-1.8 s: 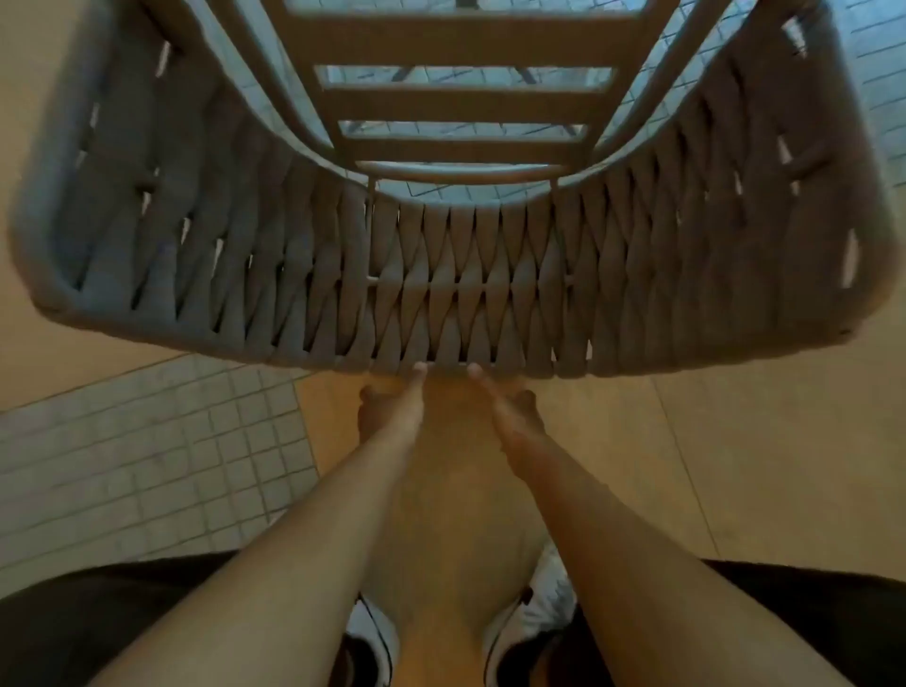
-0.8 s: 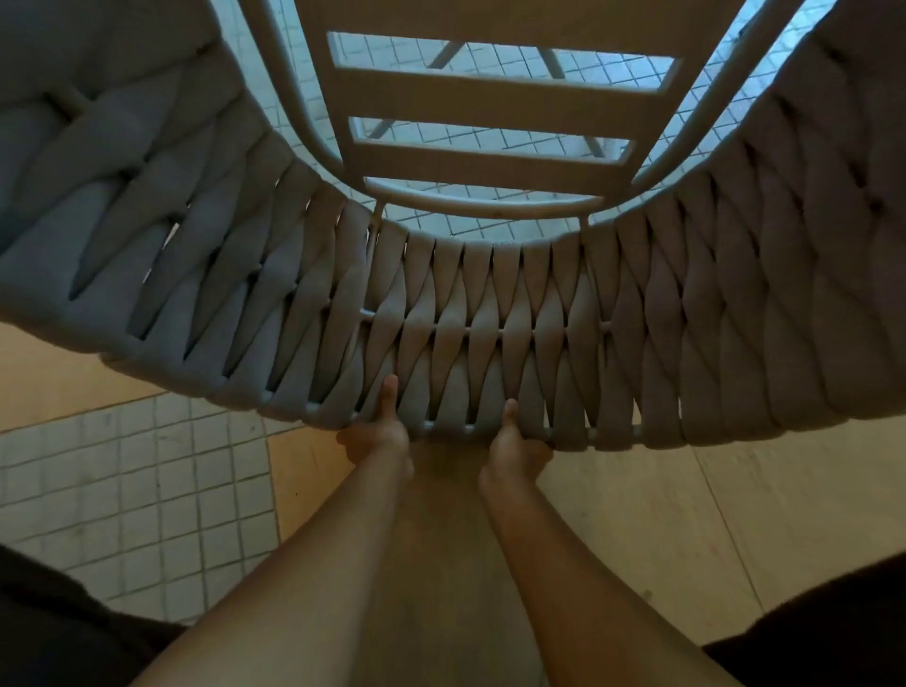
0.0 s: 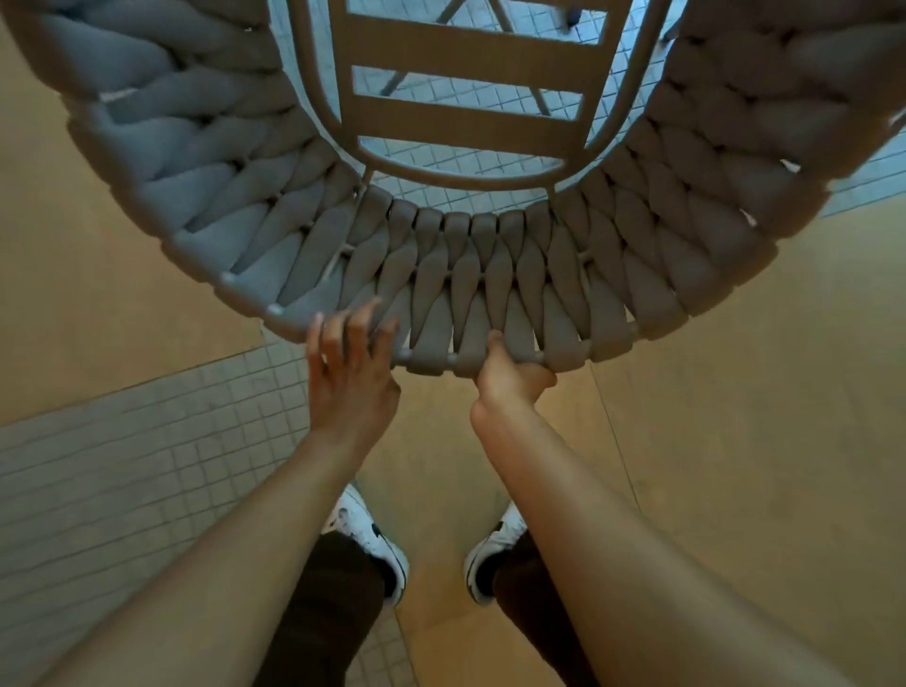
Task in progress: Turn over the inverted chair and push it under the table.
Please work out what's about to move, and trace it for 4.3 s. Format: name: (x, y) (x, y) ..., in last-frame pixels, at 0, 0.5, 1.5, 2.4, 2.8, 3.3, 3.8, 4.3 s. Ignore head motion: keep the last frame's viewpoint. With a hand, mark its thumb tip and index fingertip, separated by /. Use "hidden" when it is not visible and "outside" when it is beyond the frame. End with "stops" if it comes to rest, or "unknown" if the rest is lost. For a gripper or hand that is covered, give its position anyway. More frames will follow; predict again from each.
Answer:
woven chair with bare slatted seat: (464, 149) (479, 61) outside outside outside outside outside outside
left hand: (379, 380)/(387, 322) (378, 280)/(438, 216) (278, 12)/outside outside outside outside outside outside
right hand: (492, 333)/(527, 357) (534, 288)/(644, 264) (358, 18)/(452, 37) outside outside outside outside outside

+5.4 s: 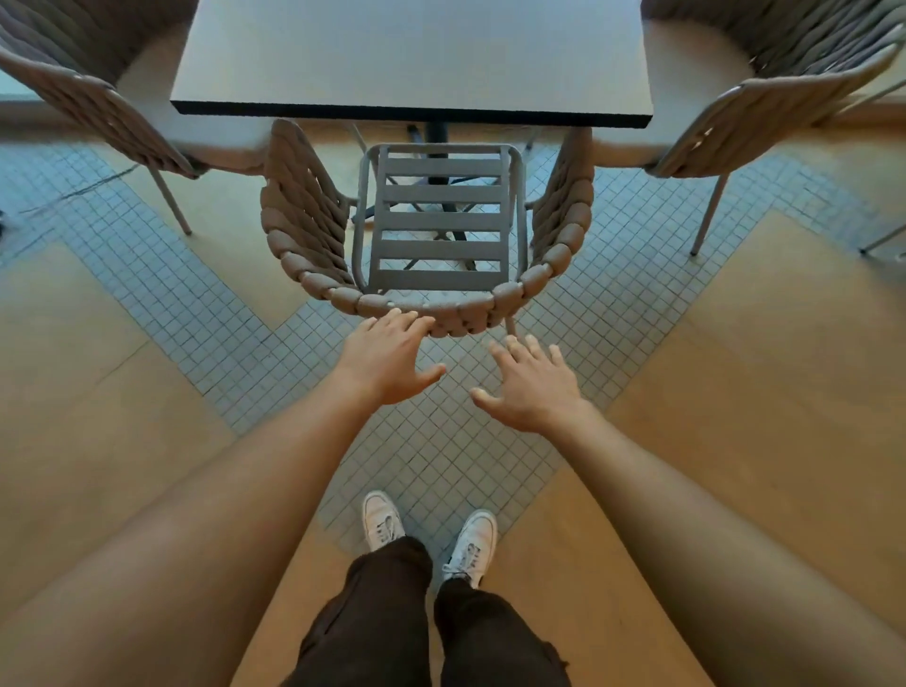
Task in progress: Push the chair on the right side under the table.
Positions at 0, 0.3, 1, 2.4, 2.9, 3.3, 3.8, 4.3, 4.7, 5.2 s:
woven chair with cushioned seat: (722, 92) (722, 92) (722, 92) (722, 92) (722, 92) (722, 92) (755, 26) (730, 47) (713, 45) (706, 41)
left hand: (448, 362)/(429, 310) (512, 340)/(500, 292) (666, 247)/(667, 198) outside/(890, 39) outside/(894, 22) outside/(882, 47) (880, 80)/(842, 64) (856, 89)/(820, 95) (836, 82)/(802, 90) (829, 82)/(796, 88)
right hand: (470, 384)/(493, 333) (550, 357)/(581, 314) (687, 249)/(735, 219) outside outside outside (886, 70)/(858, 27) (870, 80)/(850, 76) (846, 79)/(833, 73) (844, 76)/(825, 74)

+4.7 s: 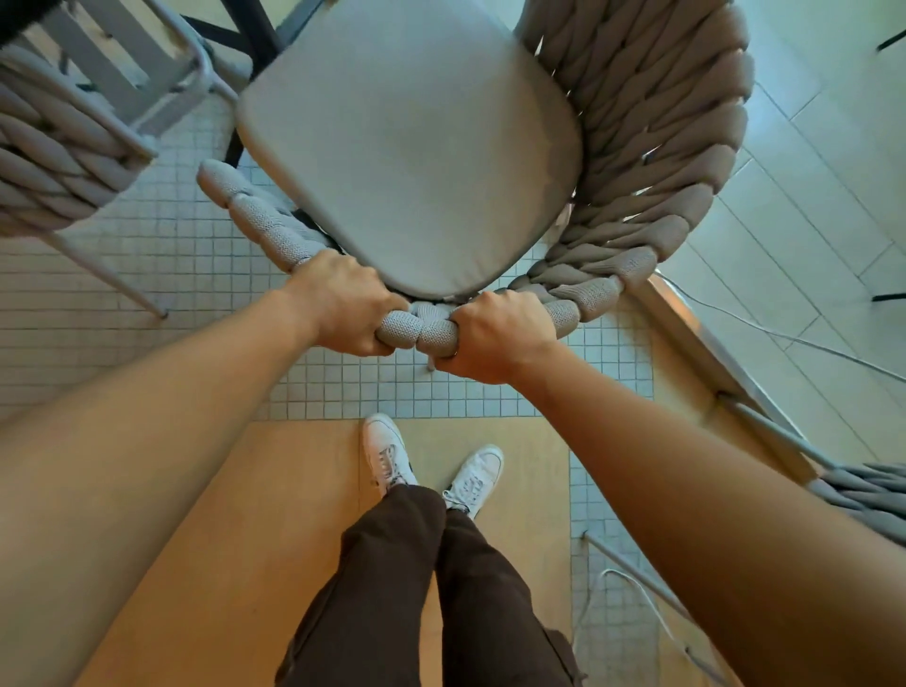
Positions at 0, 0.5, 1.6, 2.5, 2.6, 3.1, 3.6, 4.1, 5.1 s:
woven chair with cushioned seat: (453, 156) (447, 147) (427, 136) (410, 120) (416, 128) (413, 128) (404, 135) (402, 129) (416, 97)
left hand: (401, 340)/(396, 310) (393, 332)/(387, 300) (547, 306)/(500, 289) (523, 277)/(488, 257) (525, 292)/(489, 268) (511, 292)/(481, 265) (485, 294)/(456, 269) (498, 294)/(468, 275) (381, 387)/(314, 335)
right hand: (431, 351)/(464, 331) (431, 346)/(454, 323) (596, 263)/(602, 234) (569, 243)/(582, 208) (568, 260)/(589, 226) (557, 258)/(586, 222) (536, 262)/(567, 223) (548, 254)/(559, 226) (424, 368)/(412, 269)

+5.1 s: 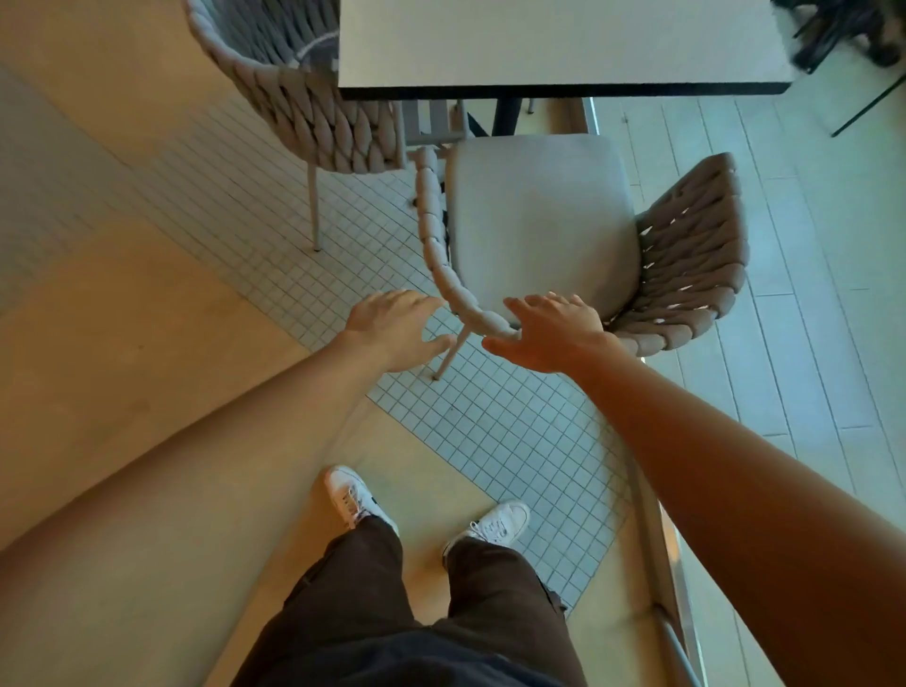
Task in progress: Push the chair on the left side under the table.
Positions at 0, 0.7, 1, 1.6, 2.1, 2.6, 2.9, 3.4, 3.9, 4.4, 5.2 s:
left hand: (457, 335)/(441, 296) (189, 254)/(178, 222) (135, 187)/(124, 167) (73, 62)/(59, 53) outside outside outside outside outside outside outside
right hand: (483, 340)/(507, 301) (215, 262)/(256, 218) (165, 198)/(198, 161) (117, 63)/(150, 45) outside outside outside outside outside outside outside

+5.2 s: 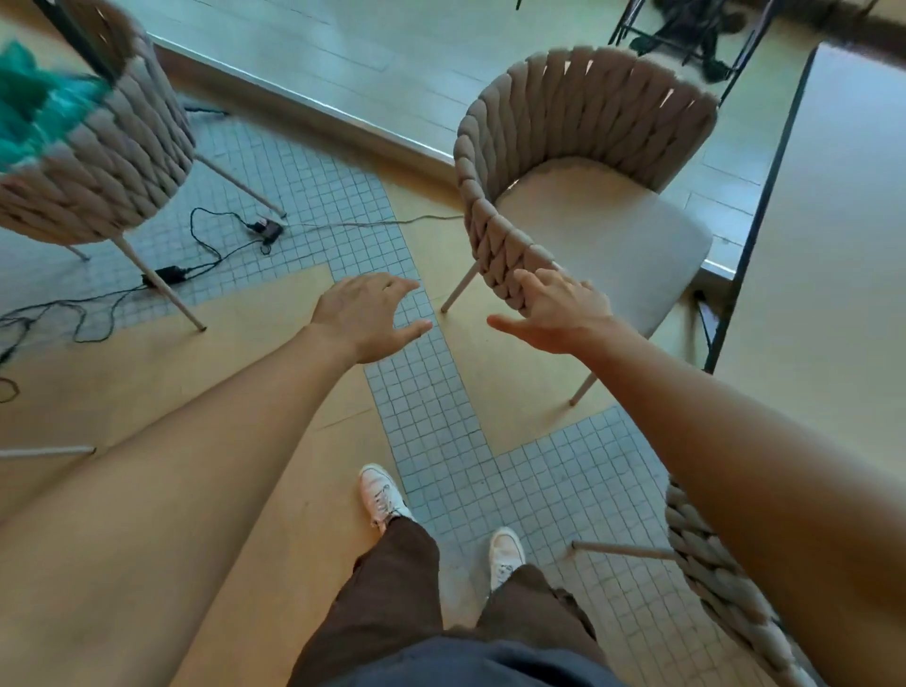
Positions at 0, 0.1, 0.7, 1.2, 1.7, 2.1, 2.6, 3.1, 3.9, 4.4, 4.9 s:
woven chair with cushioned seat: (587, 212) (587, 212) (587, 212) (587, 212) (577, 200) (578, 199) (606, 206) (605, 189) (623, 186) (621, 180) (627, 175)
left hand: (430, 318)/(412, 278) (426, 298)/(412, 259) (443, 218)/(446, 188) (460, 194)/(480, 166) (461, 191)/(496, 179) (472, 185)/(478, 189) (506, 213)/(514, 213) (490, 152)/(520, 161) (519, 166)/(527, 161) (530, 129)/(552, 131) (538, 135)/(549, 143)
right hand: (490, 315)/(518, 277) (479, 301)/(511, 268) (476, 241)/(515, 216) (463, 211)/(503, 192) (459, 201)/(490, 196) (468, 206)/(489, 209) (510, 228)/(529, 233) (486, 180)/(517, 196) (512, 185)/(532, 205) (517, 163)/(529, 180) (506, 178)/(523, 191)

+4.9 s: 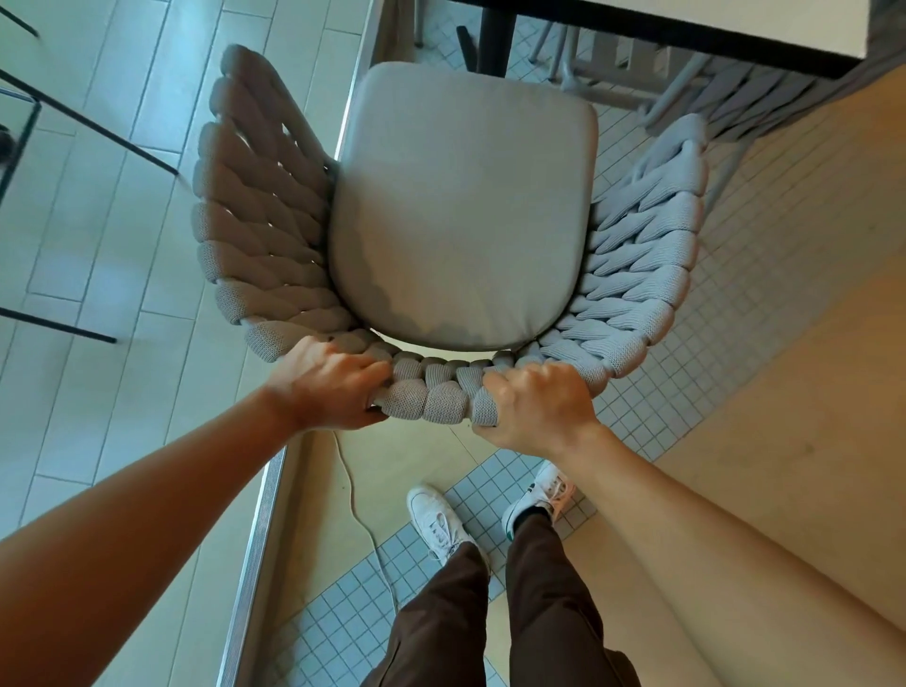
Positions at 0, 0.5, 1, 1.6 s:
woven chair with cushioned seat: (453, 227) (454, 199) (459, 197) (458, 216)
left hand: (397, 396)/(380, 371) (383, 349)/(364, 334) (378, 361)/(380, 322) (407, 421)/(399, 339)
right hand: (480, 428)/(506, 392) (456, 384)/(480, 353) (455, 368)/(473, 337) (479, 423)/(501, 357)

